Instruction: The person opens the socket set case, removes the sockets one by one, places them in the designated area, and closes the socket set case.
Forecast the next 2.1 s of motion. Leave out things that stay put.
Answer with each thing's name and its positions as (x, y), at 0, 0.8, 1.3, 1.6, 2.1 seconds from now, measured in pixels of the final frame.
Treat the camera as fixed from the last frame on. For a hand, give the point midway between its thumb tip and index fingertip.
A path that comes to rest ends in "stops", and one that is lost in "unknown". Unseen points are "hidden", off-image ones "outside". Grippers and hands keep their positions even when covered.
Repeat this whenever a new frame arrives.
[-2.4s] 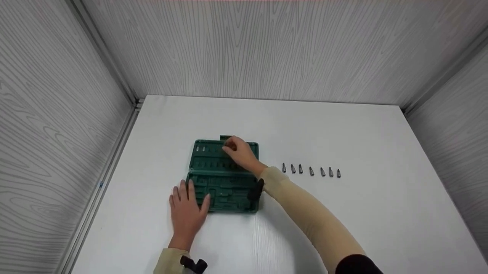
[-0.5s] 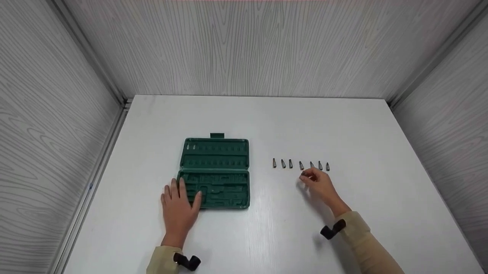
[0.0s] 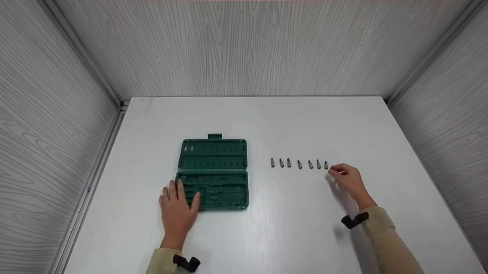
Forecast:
right hand: (326, 167) (330, 163) (332, 161) (328, 161) (307, 163)

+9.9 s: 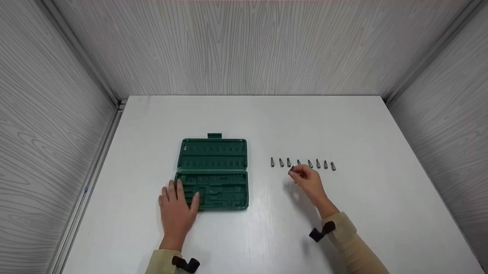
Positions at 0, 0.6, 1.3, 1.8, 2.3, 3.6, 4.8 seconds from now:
small metal bit socket: (291, 169) (343, 167) (342, 166) stops
right hand: (287, 168) (337, 166) (338, 165) (340, 164) (332, 169) (257, 174) (208, 160)

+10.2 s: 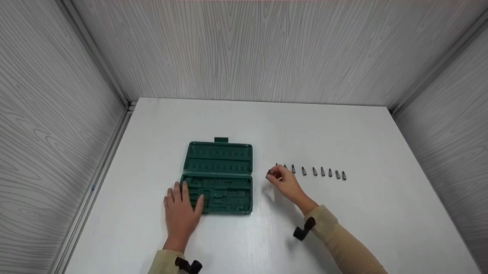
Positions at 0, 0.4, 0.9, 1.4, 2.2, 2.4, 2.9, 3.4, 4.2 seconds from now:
small metal bit socket: (268, 173) (297, 177) (340, 175) (354, 176) stops
right hand: (264, 171) (293, 175) (334, 172) (349, 174) (348, 173) (349, 172) (341, 166) (304, 161) (266, 150)

